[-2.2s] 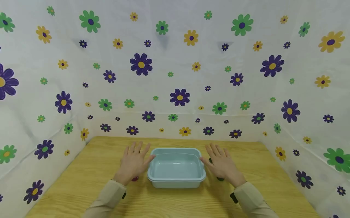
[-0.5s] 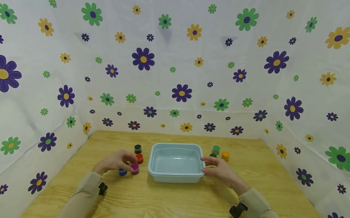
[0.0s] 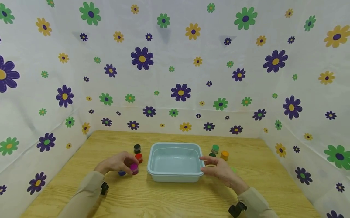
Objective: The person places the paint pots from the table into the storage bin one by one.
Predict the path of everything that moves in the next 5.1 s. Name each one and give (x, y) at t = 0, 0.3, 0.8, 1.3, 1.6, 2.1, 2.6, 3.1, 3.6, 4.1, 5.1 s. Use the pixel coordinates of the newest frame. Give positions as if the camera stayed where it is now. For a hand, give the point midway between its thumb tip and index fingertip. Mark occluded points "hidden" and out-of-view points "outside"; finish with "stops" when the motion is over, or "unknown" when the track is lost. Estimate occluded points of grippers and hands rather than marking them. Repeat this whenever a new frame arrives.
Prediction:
magenta paint pot: (134, 169) (134, 168) (142, 153) (158, 147) (166, 149) (177, 148) (186, 152) (188, 157) (190, 159) (188, 161) (190, 158)
left hand: (138, 167) (138, 166) (146, 152) (162, 146) (171, 147) (181, 147) (189, 151) (192, 155) (193, 158) (190, 159) (192, 156)

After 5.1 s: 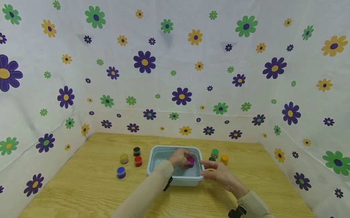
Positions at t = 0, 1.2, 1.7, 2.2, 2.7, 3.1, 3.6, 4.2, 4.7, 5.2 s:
red paint pot: (138, 161) (138, 161) (138, 161) (138, 161) (138, 161) (139, 161) (139, 161) (143, 152) (149, 146) (157, 145)
left hand: (192, 160) (180, 153) (167, 150) (151, 150) (143, 153) (143, 157) (143, 159) (147, 151) (153, 144) (160, 143)

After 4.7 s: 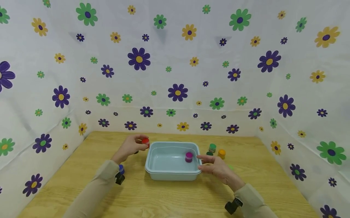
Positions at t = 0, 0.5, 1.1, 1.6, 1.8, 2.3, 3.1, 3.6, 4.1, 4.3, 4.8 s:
red paint pot: (145, 143) (154, 142) (168, 147) (176, 151) (180, 153) (184, 159) (184, 164) (186, 163) (188, 163) stops
left hand: (150, 141) (157, 140) (172, 145) (180, 149) (183, 151) (187, 158) (186, 163) (188, 161) (188, 161) (188, 161) (187, 158)

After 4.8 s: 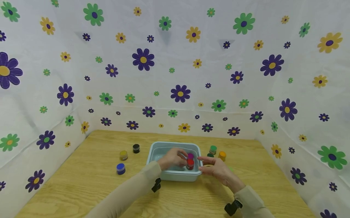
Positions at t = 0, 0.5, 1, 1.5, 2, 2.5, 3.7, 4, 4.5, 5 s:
blue paint pot: (121, 168) (121, 168) (121, 168) (121, 168) (121, 168) (121, 168) (129, 157) (135, 152) (146, 148) (160, 147)
left hand: (188, 159) (180, 151) (164, 147) (148, 149) (136, 156) (128, 161) (133, 155) (139, 149) (151, 145) (164, 146)

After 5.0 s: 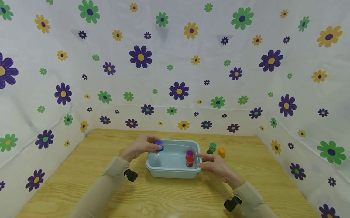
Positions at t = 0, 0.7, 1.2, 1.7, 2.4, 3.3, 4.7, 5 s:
blue paint pot: (159, 145) (170, 147) (176, 147) (181, 149) (179, 156) (182, 155) stops
left hand: (163, 144) (174, 146) (180, 146) (185, 148) (181, 155) (182, 153) (177, 143) (171, 142)

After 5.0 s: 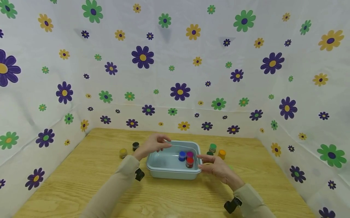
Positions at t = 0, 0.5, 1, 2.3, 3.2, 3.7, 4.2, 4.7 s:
yellow paint pot: (123, 153) (123, 153) (123, 153) (124, 153) (132, 146) (143, 142) (157, 144) (168, 148)
left hand: (172, 143) (159, 142) (142, 145) (129, 152) (136, 144) (148, 139) (161, 143) (170, 146)

